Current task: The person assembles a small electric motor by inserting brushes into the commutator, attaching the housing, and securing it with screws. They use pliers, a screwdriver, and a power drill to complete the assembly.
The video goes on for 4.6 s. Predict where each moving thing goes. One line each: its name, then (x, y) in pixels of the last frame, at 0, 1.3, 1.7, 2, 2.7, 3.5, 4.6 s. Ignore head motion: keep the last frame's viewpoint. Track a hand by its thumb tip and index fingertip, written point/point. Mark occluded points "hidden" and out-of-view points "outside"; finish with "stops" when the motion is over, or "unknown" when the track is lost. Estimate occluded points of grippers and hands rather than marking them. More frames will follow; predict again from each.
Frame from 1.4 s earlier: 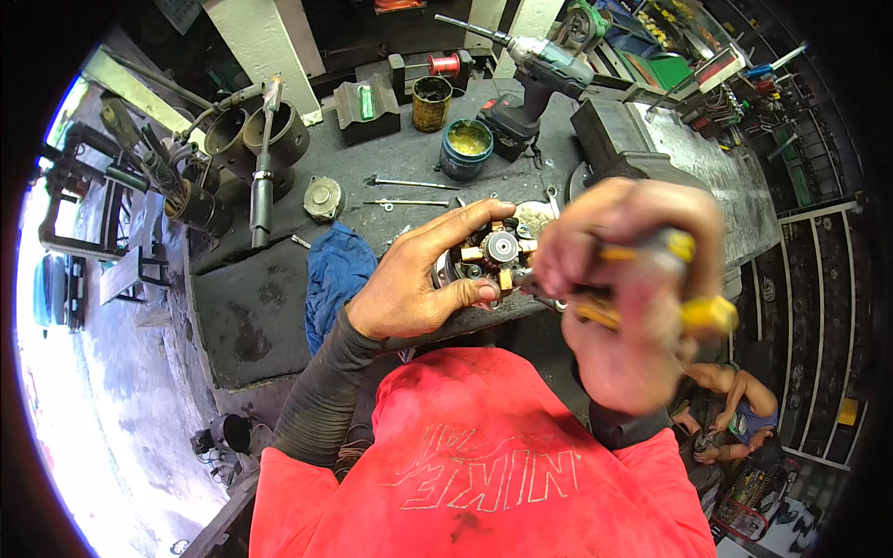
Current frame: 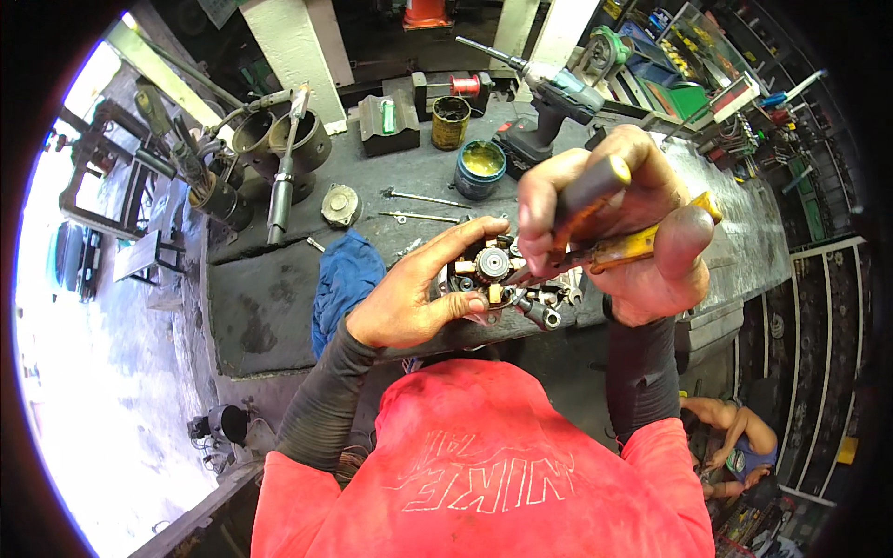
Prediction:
yellow-handled pliers: (593, 251) (588, 236) (661, 209) (664, 201) (649, 212) (541, 172) (535, 277)
electric starter motor: (491, 272) (499, 306) (488, 275) (487, 277) (488, 277) (496, 275) (494, 272)
left hand: (483, 310)/(491, 227) (477, 313)/(474, 251) (500, 330)/(492, 226) (503, 325)/(488, 227) (502, 326)/(492, 227) (520, 325)/(460, 231) (526, 321)/(491, 235)
right hand: (739, 235)/(597, 187) (673, 248)/(519, 233) (795, 204)/(690, 114) (752, 182)/(612, 133) (744, 205)/(619, 153) (657, 130)/(551, 101) (749, 396)/(626, 236)

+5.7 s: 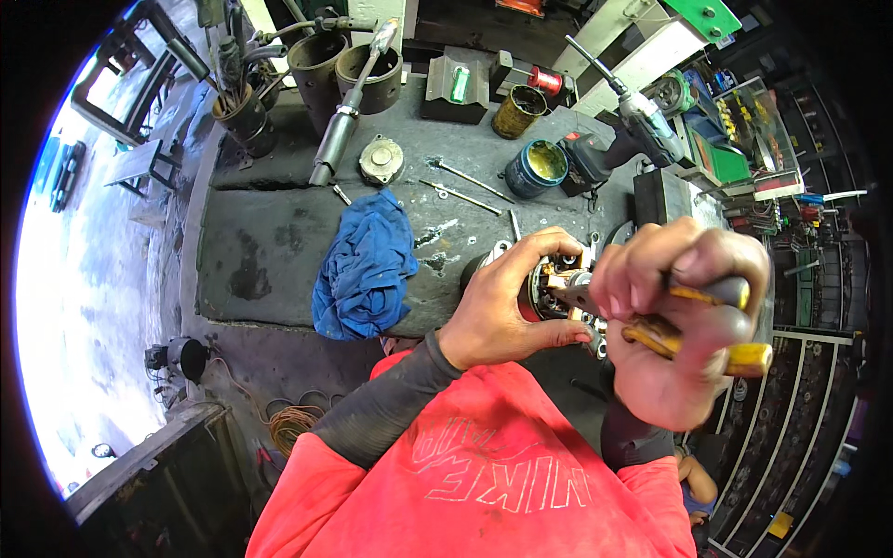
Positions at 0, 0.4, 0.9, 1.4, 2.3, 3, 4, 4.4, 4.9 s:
yellow-handled pliers: (649, 328) (640, 329) (664, 306) (635, 292) (624, 282) (730, 197) (731, 194) (744, 211) (760, 267)
electric starter motor: (554, 290) (553, 284) (561, 283) (555, 291) (552, 291) (548, 297) (541, 311) (548, 302) (546, 290)
left hand: (583, 339)/(571, 245) (586, 338)/(575, 244) (577, 344)/(575, 245) (573, 343)/(578, 242) (571, 343)/(576, 244) (545, 351)/(558, 258) (545, 358)/(543, 273) (550, 349)/(539, 267) (549, 348)/(545, 240)
right hand: (765, 374)/(710, 270) (791, 375)/(738, 270) (803, 349)/(763, 242) (767, 351)/(724, 227) (726, 340)/(715, 259) (775, 279)/(734, 201) (737, 259)/(705, 196) (725, 235)/(682, 199) (758, 287)/(746, 220)

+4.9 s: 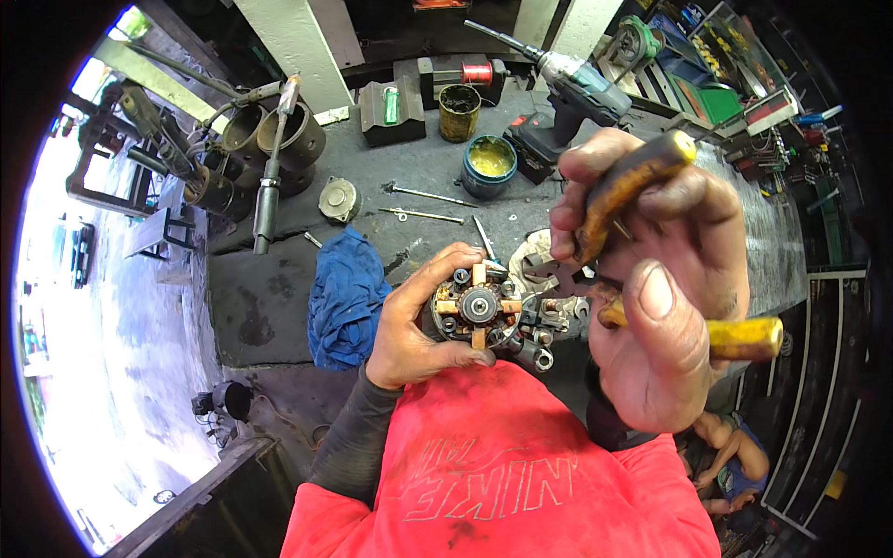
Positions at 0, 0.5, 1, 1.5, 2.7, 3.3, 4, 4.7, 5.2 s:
yellow-handled pliers: (607, 272) (576, 319) (559, 327) (571, 329) (569, 233) stops
left hand: (492, 368)/(471, 256) (493, 363)/(475, 253) (496, 363)/(478, 253) (493, 360)/(476, 251) (483, 375)/(459, 277) (475, 367)/(460, 267) (476, 375)/(449, 275) (471, 376)/(449, 285) (464, 361)/(453, 277)
right hand: (651, 295)/(647, 175) (626, 315)/(664, 201) (606, 323)/(670, 232) (614, 309)/(668, 245) (519, 314)/(498, 287) (523, 323)/(500, 278) (523, 332)/(505, 274) (534, 334)/(506, 285) (513, 339)/(499, 283)

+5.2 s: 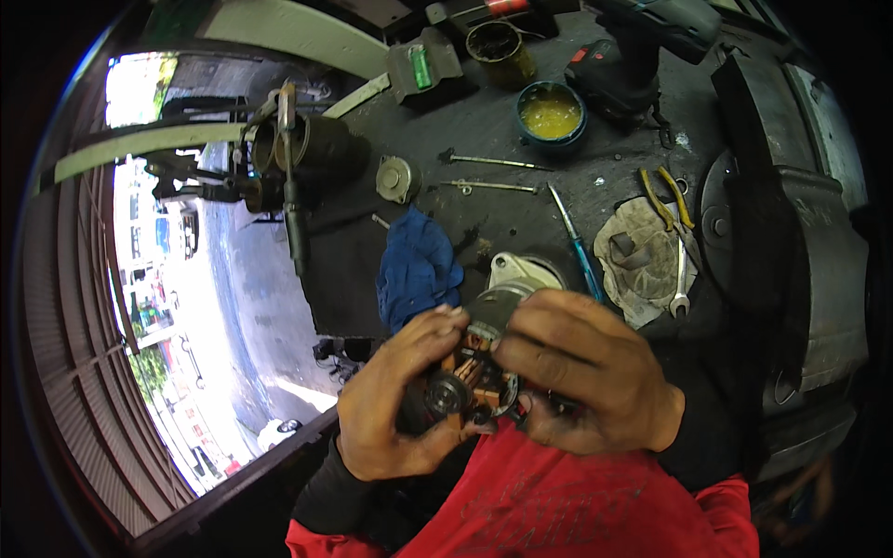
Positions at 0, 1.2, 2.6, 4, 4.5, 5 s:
electric starter motor: (486, 349) (495, 342) (505, 347) (501, 335) stops
blue rag: (419, 271) hidden hidden (416, 338) (530, 329) (516, 381)
left hand: (472, 410)/(451, 326) (459, 371)/(461, 303) (478, 401)/(490, 295) (406, 335)/(420, 320) (455, 378)/(453, 297) (445, 337)/(446, 301)
right hand: (532, 395)/(499, 344) (534, 373)/(546, 287) (547, 409)/(605, 292) (368, 398)/(352, 374) (493, 363)/(471, 339) (446, 478)/(444, 461)

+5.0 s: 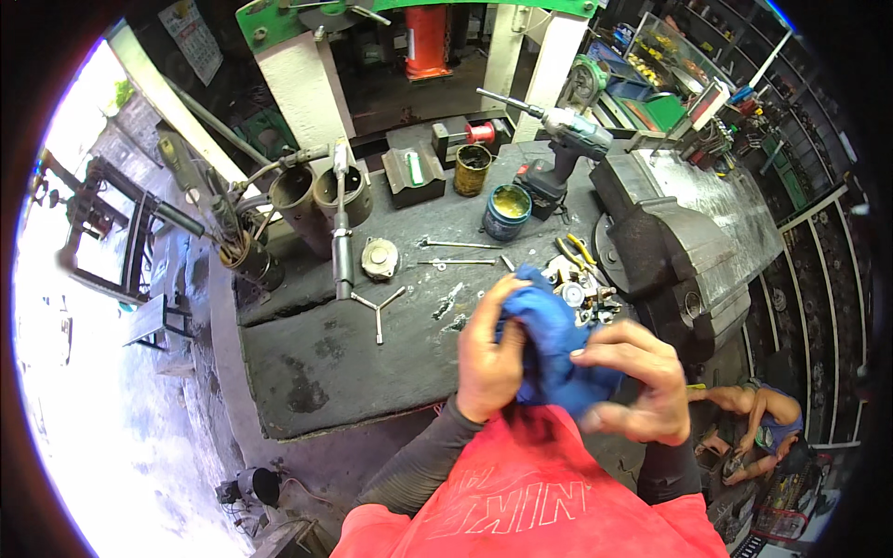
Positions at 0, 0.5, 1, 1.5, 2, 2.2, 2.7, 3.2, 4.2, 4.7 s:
blue rag: (555, 349) (394, 388) (368, 412) (343, 453) (364, 436) (371, 423) (309, 445) (301, 443) (321, 409) (327, 446)
round metal end cap: (380, 258) (380, 258) (380, 258) (380, 248) (391, 393) (338, 410) (317, 405) (293, 399) hidden hidden
left hand: (513, 315)/(515, 284) (339, 377)/(354, 358) (290, 431)/(293, 414) (293, 460)/(294, 443) (331, 384)/(333, 368) (334, 384)/(332, 368) (339, 387)/(325, 372) (327, 393)/(306, 383) (345, 381)/(325, 373) (352, 399)/(331, 385)
right hand: (580, 387)/(586, 346) (565, 309)/(593, 299) (528, 338)/(544, 330) (392, 270)/(391, 237) (406, 406)/(381, 361) (426, 398)/(406, 377) (280, 371)/(305, 377) (278, 398)/(296, 392) (298, 350)/(320, 343) (341, 429)/(324, 419)

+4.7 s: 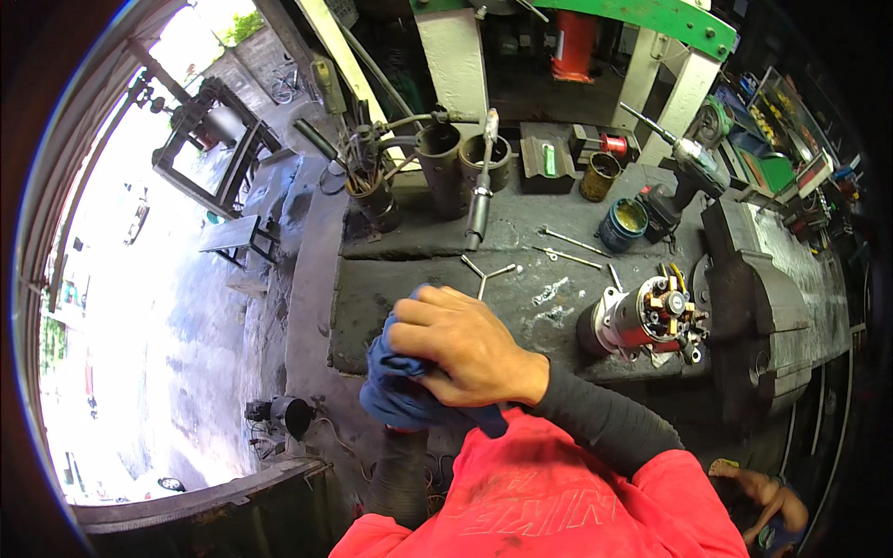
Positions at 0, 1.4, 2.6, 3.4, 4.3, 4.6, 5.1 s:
blue rag: (407, 379) (415, 370) (459, 363) (458, 358) (423, 355) (421, 350) (401, 369)
round metal end cap: hidden hidden (391, 344) (458, 333) (414, 309) (443, 294) (339, 386)
left hand: (448, 343)/(430, 325) (452, 335)/(434, 310) (404, 337)/(404, 320) (453, 333)/(453, 317) (405, 383)/(405, 370) (410, 369)/(409, 355) (366, 358)/(360, 338)
right hand: (428, 367)/(418, 351) (439, 360)/(417, 329) (494, 349)/(476, 311) (486, 287)/(473, 279) (436, 331)/(461, 272) (476, 300)/(500, 253) (477, 365)/(454, 326)

